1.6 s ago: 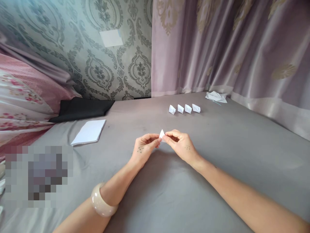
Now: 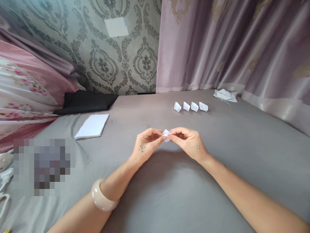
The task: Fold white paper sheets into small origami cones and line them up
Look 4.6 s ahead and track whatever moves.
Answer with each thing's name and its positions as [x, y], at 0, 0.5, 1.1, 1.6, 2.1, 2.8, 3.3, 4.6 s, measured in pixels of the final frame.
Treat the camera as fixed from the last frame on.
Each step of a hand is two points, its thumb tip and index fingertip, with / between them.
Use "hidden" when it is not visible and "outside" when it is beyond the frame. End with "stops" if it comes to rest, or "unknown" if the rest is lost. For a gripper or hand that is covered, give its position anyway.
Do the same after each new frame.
white folded origami paper: [166, 135] [166, 139] [166, 142] [166, 138] [166, 138] [162, 137] [163, 140] [163, 140]
left hand: [167, 139]/[163, 137] [167, 137]/[168, 137] [167, 136]/[166, 140] [165, 132]/[165, 138] [165, 132]/[164, 138] [163, 132]/[161, 131] [162, 133]/[163, 138] [166, 140]/[165, 141]
right hand: [169, 136]/[170, 137] [168, 139]/[169, 136] [165, 140]/[165, 145] [164, 140]/[165, 148] [162, 141]/[161, 149] [166, 138]/[167, 140] [167, 140]/[164, 142] [169, 139]/[164, 139]

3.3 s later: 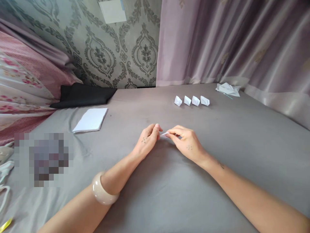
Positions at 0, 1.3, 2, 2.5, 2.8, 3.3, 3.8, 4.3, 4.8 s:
white folded origami paper: [163, 134] [163, 134] [163, 134] [165, 138] [166, 140] [164, 140] [164, 139] [165, 129] [166, 131]
left hand: [163, 127]/[164, 132] [166, 134]/[166, 135] [165, 135]/[165, 134] [162, 139]/[167, 135] [158, 140]/[164, 141] [160, 141]/[163, 142] [162, 142]/[164, 141] [165, 130]/[164, 125] [165, 133]/[166, 131]
right hand: [168, 134]/[164, 136] [169, 133]/[164, 133] [169, 133]/[164, 134] [171, 135]/[168, 136] [174, 138]/[168, 139] [170, 143]/[167, 142] [166, 145]/[165, 142] [167, 135]/[166, 137] [168, 133]/[166, 138]

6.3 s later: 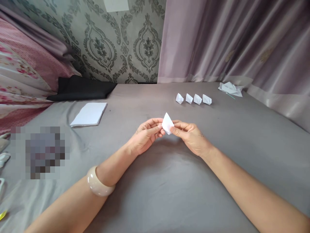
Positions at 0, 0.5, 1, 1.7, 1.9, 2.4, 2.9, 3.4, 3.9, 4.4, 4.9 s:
white folded origami paper: [168, 124] [166, 123] [171, 124] [169, 124] [169, 125] [168, 124] [168, 123] [168, 124] [166, 126] [162, 127] [165, 128]
left hand: [164, 126]/[165, 122] [165, 126]/[167, 123] [164, 126]/[167, 122] [165, 126]/[166, 121] [166, 126]/[166, 123] [166, 129]/[169, 125] [165, 123]/[167, 120] [163, 123]/[164, 124] [162, 123]/[162, 125] [163, 124]/[159, 131] [167, 125]/[162, 134]
right hand: [171, 129]/[167, 131] [169, 130]/[166, 130] [175, 123]/[172, 126] [173, 125]/[168, 128] [172, 126]/[167, 132] [168, 128]/[165, 130] [166, 131]/[170, 122] [168, 128]/[167, 128] [168, 128]/[167, 133] [167, 131]/[168, 135] [164, 133]/[164, 138]

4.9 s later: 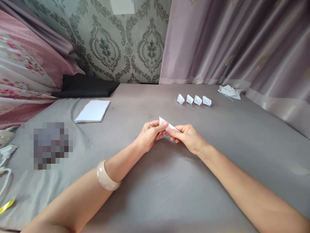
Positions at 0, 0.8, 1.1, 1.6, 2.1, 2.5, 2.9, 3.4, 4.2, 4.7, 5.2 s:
white folded origami paper: [168, 126] [165, 127] [165, 125] [167, 126] [167, 122] [158, 111] [162, 109] [164, 116] [163, 119] [165, 122] [166, 122]
left hand: [169, 123]/[164, 131] [165, 119]/[163, 127] [167, 122]/[163, 129] [163, 116]/[164, 124] [164, 109]/[165, 116] [154, 97]/[156, 107] [162, 104]/[159, 106] [165, 109]/[164, 111] [163, 114]/[165, 113] [168, 114]/[168, 119] [168, 114]/[168, 118]
right hand: [167, 130]/[165, 135] [163, 130]/[163, 135] [161, 129]/[164, 135] [163, 129]/[163, 134] [166, 125]/[166, 132] [162, 116]/[159, 123] [167, 117]/[163, 121] [166, 113]/[161, 117] [167, 118]/[164, 124] [167, 114]/[165, 114] [170, 112]/[165, 114]

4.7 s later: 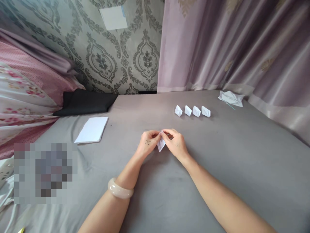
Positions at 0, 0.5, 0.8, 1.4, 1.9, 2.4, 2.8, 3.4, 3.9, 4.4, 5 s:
white folded origami paper: [161, 142] [162, 141] [158, 134] [157, 131] [160, 134] [161, 137] [162, 139] [162, 133] [163, 138] stops
left hand: [163, 134]/[164, 137] [163, 133]/[165, 136] [158, 128]/[160, 128] [155, 127]/[156, 125] [155, 134]/[158, 132] [155, 138]/[158, 139] [155, 140]/[158, 141] [160, 135]/[162, 135] [161, 136]/[161, 139] [160, 136]/[161, 136] [161, 135]/[159, 140]
right hand: [163, 133]/[161, 132] [165, 132]/[161, 133] [162, 131]/[161, 130] [157, 140]/[155, 141] [166, 135]/[163, 138] [168, 138]/[168, 142] [167, 139]/[167, 142] [163, 140]/[166, 148] [164, 137]/[163, 141] stops

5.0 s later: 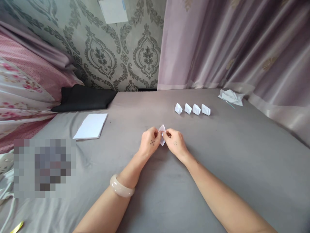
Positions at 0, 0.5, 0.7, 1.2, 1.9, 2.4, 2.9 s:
white folded origami paper: [162, 135] [159, 132] [154, 129] [154, 129] [156, 125] [171, 108] [170, 107]
left hand: [161, 132]/[159, 137] [156, 130]/[159, 130] [152, 127]/[154, 127] [151, 130]/[153, 127] [152, 122]/[151, 125] stops
right hand: [163, 132]/[162, 136] [164, 130]/[161, 130] [160, 136]/[155, 132] [156, 139]/[154, 139] [159, 131]/[158, 133] [172, 114]/[170, 114] [172, 115]/[171, 110]

